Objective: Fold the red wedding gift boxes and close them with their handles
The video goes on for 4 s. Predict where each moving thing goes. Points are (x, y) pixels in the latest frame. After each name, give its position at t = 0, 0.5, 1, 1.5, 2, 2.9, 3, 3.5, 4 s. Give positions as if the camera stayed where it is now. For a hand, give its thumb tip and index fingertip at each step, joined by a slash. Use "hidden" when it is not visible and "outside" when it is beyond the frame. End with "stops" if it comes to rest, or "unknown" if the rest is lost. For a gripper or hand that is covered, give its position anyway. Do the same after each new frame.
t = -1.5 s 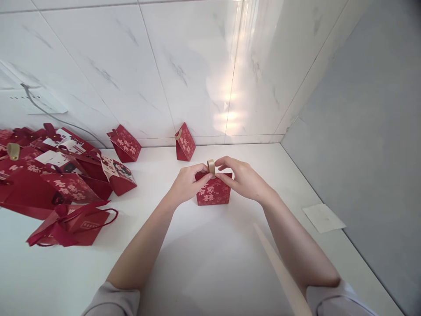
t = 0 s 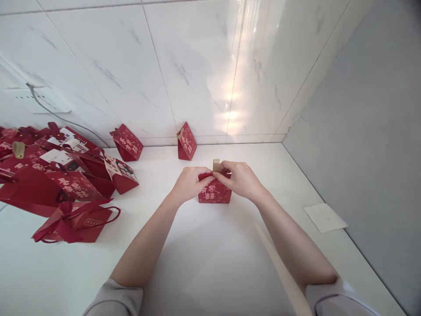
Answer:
red floral gift box with gold handle: (214, 189) (215, 189) (216, 190) (216, 191) (217, 193) (213, 187) (210, 183) (205, 178) (206, 168)
left hand: (212, 177)/(213, 182) (212, 177)/(214, 182) (216, 178)/(217, 180) (218, 178)/(216, 181) (215, 180)/(215, 186) (211, 173)/(210, 174) (209, 171)/(210, 172) (203, 172)/(195, 156) (194, 168)/(198, 163)
right hand: (218, 174)/(222, 178) (216, 174)/(221, 179) (218, 168)/(223, 177) (220, 169)/(224, 179) (222, 175)/(222, 182) (223, 172)/(220, 175) (222, 171)/(220, 173) (216, 176)/(217, 161) (214, 174)/(213, 164)

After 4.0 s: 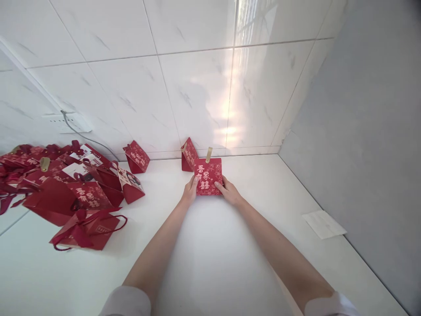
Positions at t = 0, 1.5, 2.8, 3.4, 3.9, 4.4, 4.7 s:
red floral gift box with gold handle: (209, 177) (209, 192) (205, 186) (208, 189) (210, 189) (208, 188) (208, 178)
left hand: (197, 177)/(201, 173) (195, 193)/(204, 191) (195, 194)/(197, 187) (198, 195)/(199, 188) (199, 196)/(201, 189) (199, 196)/(198, 187) (198, 188)/(198, 183)
right hand: (216, 182)/(215, 174) (215, 218)/(219, 190) (246, 192)/(245, 202) unknown

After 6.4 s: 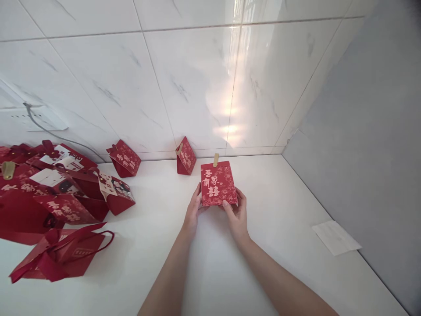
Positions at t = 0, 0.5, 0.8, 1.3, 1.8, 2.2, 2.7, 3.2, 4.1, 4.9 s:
red floral gift box with gold handle: (218, 183) (209, 190) (213, 189) (215, 188) (209, 183) (205, 184) (207, 185) (213, 187) (215, 192) hidden
left hand: (199, 196)/(202, 185) (202, 201)/(201, 188) (200, 201)/(204, 188) (209, 205)/(206, 187) (195, 196)/(205, 191) (185, 194)/(199, 192) (190, 198)/(196, 188) (186, 198)/(202, 188) (209, 204)/(206, 189) unknown
right hand: (225, 201)/(235, 187) (214, 215)/(221, 191) (224, 202)/(224, 187) (226, 200)/(220, 190) (224, 201)/(223, 188) (224, 202)/(220, 195) (225, 203)/(221, 193) (221, 204)/(218, 198) (229, 198)/(222, 195) unknown

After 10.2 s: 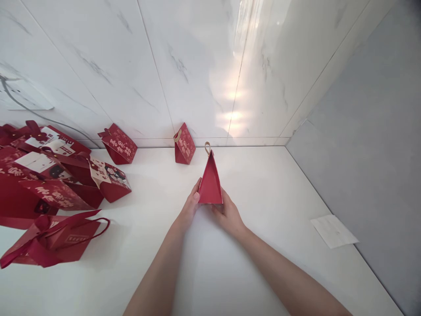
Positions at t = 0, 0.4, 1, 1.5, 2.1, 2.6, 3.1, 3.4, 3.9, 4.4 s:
red floral gift box with gold handle: (210, 182) (210, 182) (203, 193) (203, 190) (209, 185) (209, 206) (207, 211) (208, 216) (208, 220) (200, 227)
left hand: (197, 191)/(203, 178) (196, 191)/(206, 182) (184, 187)/(194, 182) (184, 185)/(188, 180) (188, 185)/(200, 183) (185, 191)/(187, 180) (198, 200)/(197, 183) (212, 211)/(210, 198) (211, 205)/(207, 202) (196, 206)/(194, 187)
right hand: (213, 205)/(217, 182) (213, 205)/(216, 183) (220, 199)/(218, 196) (221, 196)/(216, 192) (220, 196)/(222, 185) (223, 206)/(228, 194) (211, 213)/(214, 202) (212, 216)/(214, 204) (212, 219)/(214, 205) (220, 226)/(211, 209)

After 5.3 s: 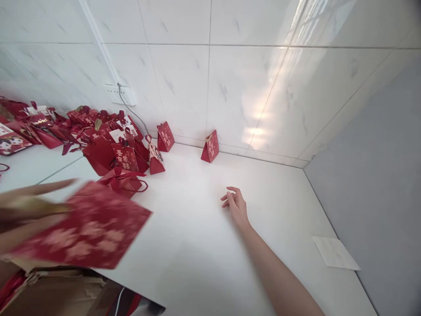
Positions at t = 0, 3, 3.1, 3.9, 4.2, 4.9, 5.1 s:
gift box with cartoon wedding couple: (156, 159) (156, 159) (156, 159) (176, 147) (179, 149) (220, 174) (220, 174)
right hand: (229, 193)/(227, 190) (221, 197)/(219, 198) (221, 197)/(219, 198) (221, 194)/(218, 196) (221, 193)/(220, 191) (232, 182)/(230, 180) (232, 180)/(229, 179)

